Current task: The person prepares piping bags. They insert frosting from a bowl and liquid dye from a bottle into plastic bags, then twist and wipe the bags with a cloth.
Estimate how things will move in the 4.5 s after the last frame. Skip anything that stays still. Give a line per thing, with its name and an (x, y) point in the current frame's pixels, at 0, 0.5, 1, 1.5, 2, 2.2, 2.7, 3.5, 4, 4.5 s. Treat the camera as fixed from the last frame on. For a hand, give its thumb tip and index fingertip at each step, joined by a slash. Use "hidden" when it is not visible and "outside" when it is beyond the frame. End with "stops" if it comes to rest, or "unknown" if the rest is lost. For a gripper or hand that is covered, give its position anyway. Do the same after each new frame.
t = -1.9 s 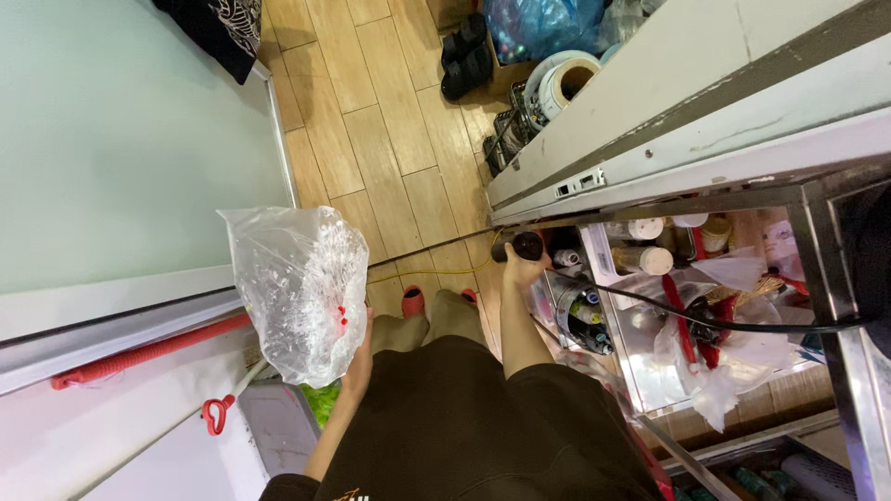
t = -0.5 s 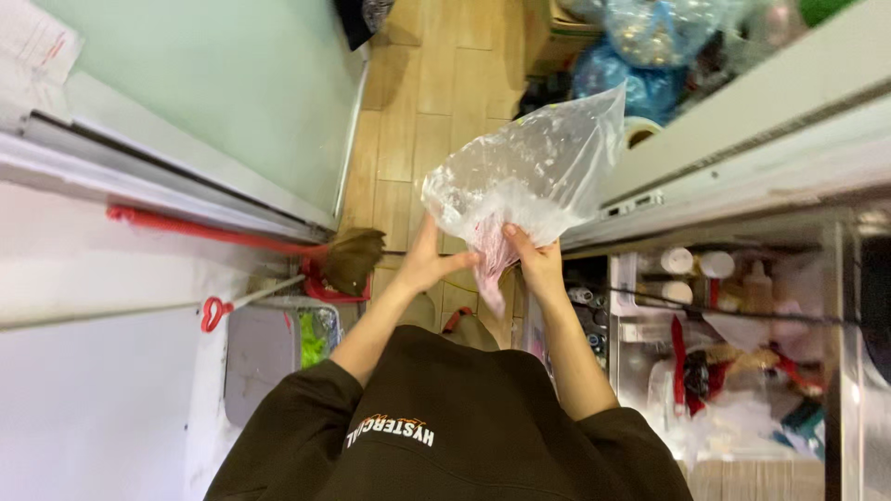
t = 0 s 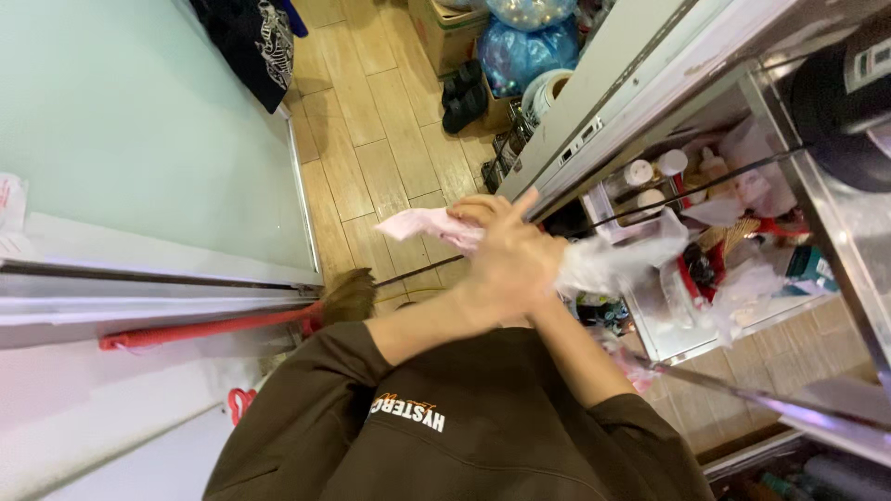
clear piping bag with pink frosting: (457, 231) (574, 330) outside outside outside outside outside outside outside outside
left hand: (556, 266)/(548, 262) (675, 500)/(676, 494) (549, 498)/(570, 485) outside outside outside outside outside outside outside
right hand: (469, 229)/(453, 216) (590, 318)/(574, 281) outside outside outside outside outside outside outside outside

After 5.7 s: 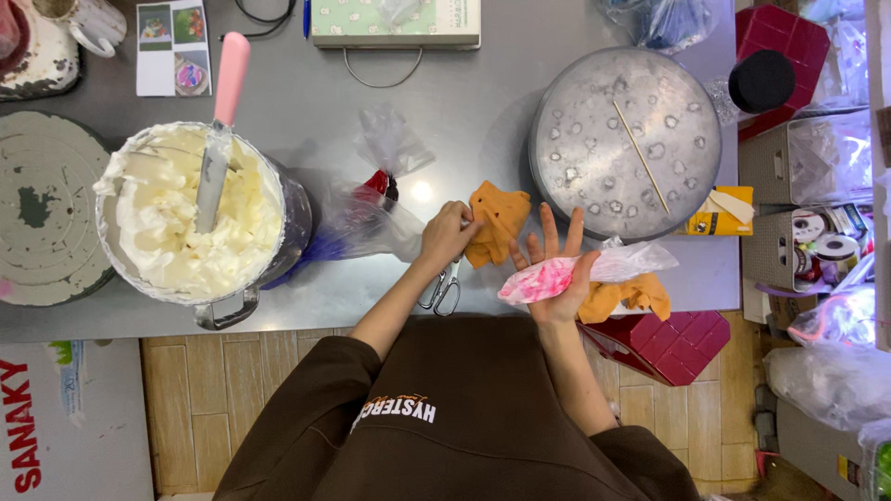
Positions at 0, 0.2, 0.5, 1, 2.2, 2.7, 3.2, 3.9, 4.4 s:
clear piping bag with pink frosting: (547, 280) (556, 284) (536, 269) (509, 275) (529, 284) (670, 321) (686, 361) (550, 243) (528, 297)
orange cloth: (626, 298) (626, 298) (626, 298) (626, 298) (626, 298) (626, 298) (637, 299) (547, 278) (482, 292)
left hand: (481, 221)/(469, 220) (475, 236)/(464, 229) (484, 223)/(480, 224) (495, 229)/(474, 223) (495, 235)/(505, 217) (571, 321)/(608, 291) (629, 308)/(638, 301) (407, 373)/(470, 285) outside/(255, 446)
right hand: (602, 253)/(580, 211) (620, 254)/(591, 206) (581, 250)/(571, 202) (512, 259)/(529, 214) (512, 272)/(501, 244) (684, 300)/(682, 270) (684, 339)/(688, 316) (541, 283)/(540, 252) (498, 304)/(505, 294)

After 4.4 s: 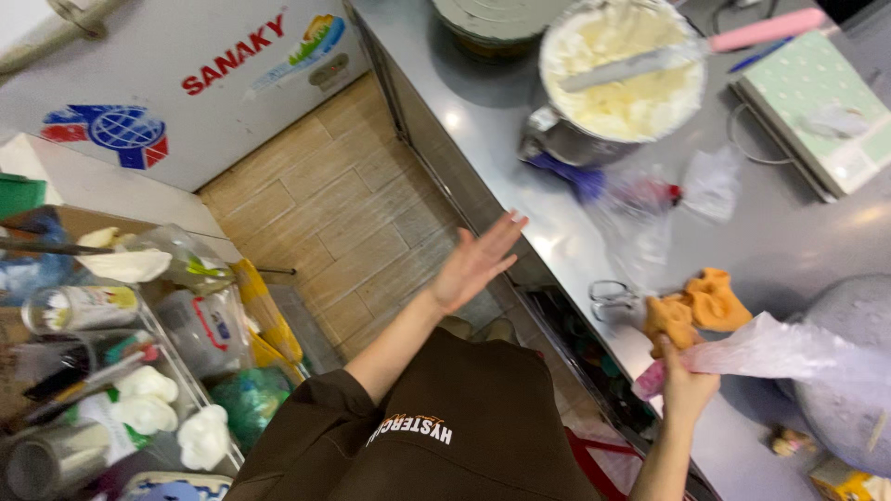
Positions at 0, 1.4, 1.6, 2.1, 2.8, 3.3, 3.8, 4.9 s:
clear piping bag with pink frosting: (689, 362) (640, 211) (587, 126) (511, 29) outside (515, 42) outside outside
orange cloth: (670, 320) (738, 304) stops
left hand: (452, 228)/(508, 209) (565, 133)/(579, 117) (549, 96)/(560, 78) (469, 67)/(500, 62) (492, 12)/(499, 7) (426, 69)/(470, 83) (496, 6)/(500, 28) outside
right hand: (662, 342)/(669, 343) (755, 244)/(682, 230) (689, 194)/(624, 175) (566, 20)/outside outside (556, 19)/(622, 21) outside outside

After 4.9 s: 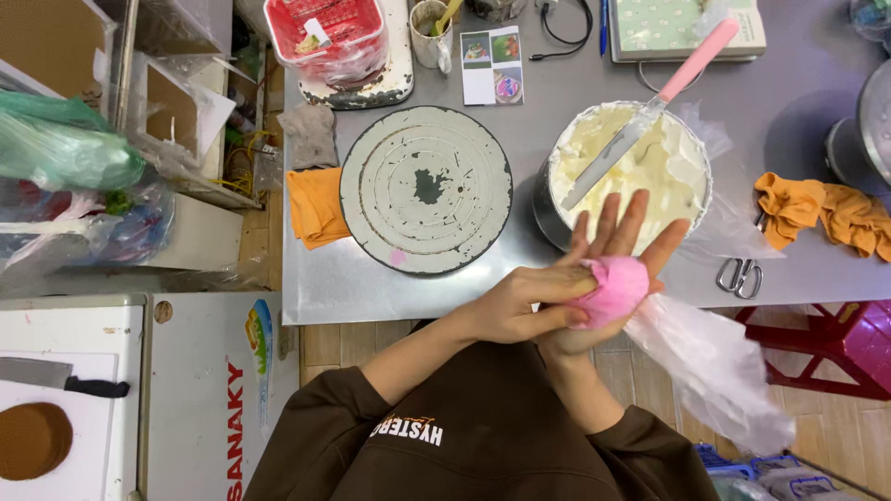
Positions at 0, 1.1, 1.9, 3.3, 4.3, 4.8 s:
clear piping bag with pink frosting: (614, 291) (588, 322) (466, 280) (567, 292) (588, 332) (625, 313)
orange cloth: (316, 206) (316, 206) (316, 206) (401, 367) (499, 300) (490, 325)
left hand: (589, 326)/(594, 291) (546, 365)/(546, 299) (578, 297)/(573, 294) (471, 372)/(477, 306) (480, 272)/(508, 265) (492, 303)/(517, 284)
right hand: (663, 287)/(677, 225) (684, 324)/(621, 294) (443, 264)/(416, 258) (630, 265)/(551, 233) (638, 297)/(593, 210) (705, 281)/(645, 188)

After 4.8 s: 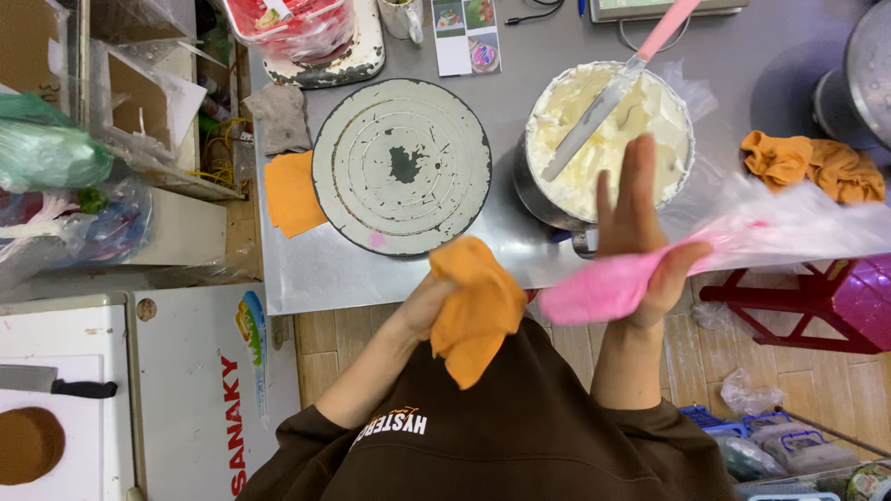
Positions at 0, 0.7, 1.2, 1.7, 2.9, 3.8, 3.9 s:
clear piping bag with pink frosting: (610, 288) (624, 256) (594, 285) (518, 238) (633, 275) (599, 282) (595, 284)
orange cloth: (473, 306) (492, 274) (534, 296) (490, 294) (292, 185) (301, 187) (301, 187)
left hand: (476, 283)/(502, 264) (471, 254)/(496, 248) (531, 308)/(546, 277) (508, 294)/(524, 299) (310, 196)/(288, 179) (534, 281)/(528, 272) (540, 289)/(536, 273)
right hand: (690, 251)/(628, 157) (711, 257)/(691, 177) (627, 255)/(627, 192) (544, 252)/(545, 192) (763, 244)/(695, 282) (741, 279)/(670, 294) (731, 288)/(656, 303)

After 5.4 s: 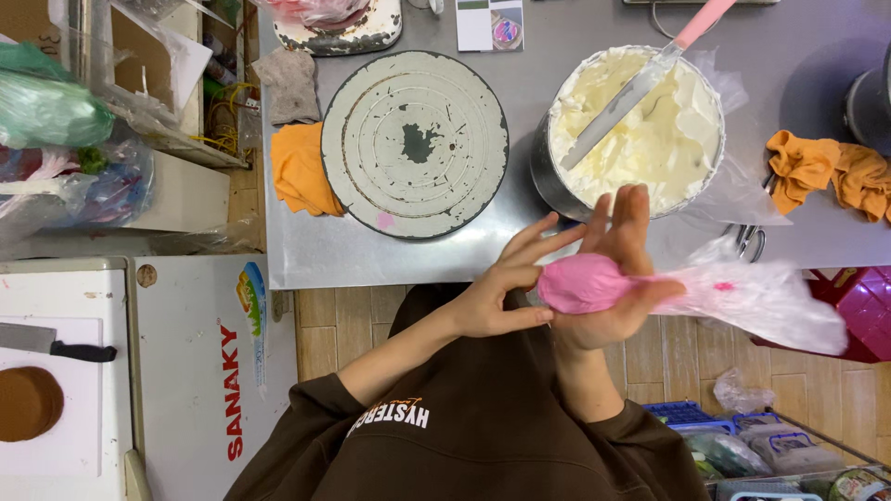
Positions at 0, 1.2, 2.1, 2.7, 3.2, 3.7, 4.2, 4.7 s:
clear piping bag with pink frosting: (588, 284) (591, 272) (645, 300) (650, 304) (563, 274) (619, 288) (637, 293) (679, 302)
left hand: (554, 316)/(570, 288) (584, 287)/(601, 246) (594, 375)/(642, 309) (572, 369)/(620, 332) (547, 264)/(575, 210) (614, 344)/(595, 297) (613, 318)/(609, 301) (626, 328)/(619, 315)
right hand: (670, 287)/(627, 208) (633, 293)/(656, 226) (719, 320)/(728, 254) (740, 301)/(739, 232) (593, 294)/(544, 249) (686, 295)/(680, 218) (702, 290)/(696, 220) (778, 277)/(741, 278)

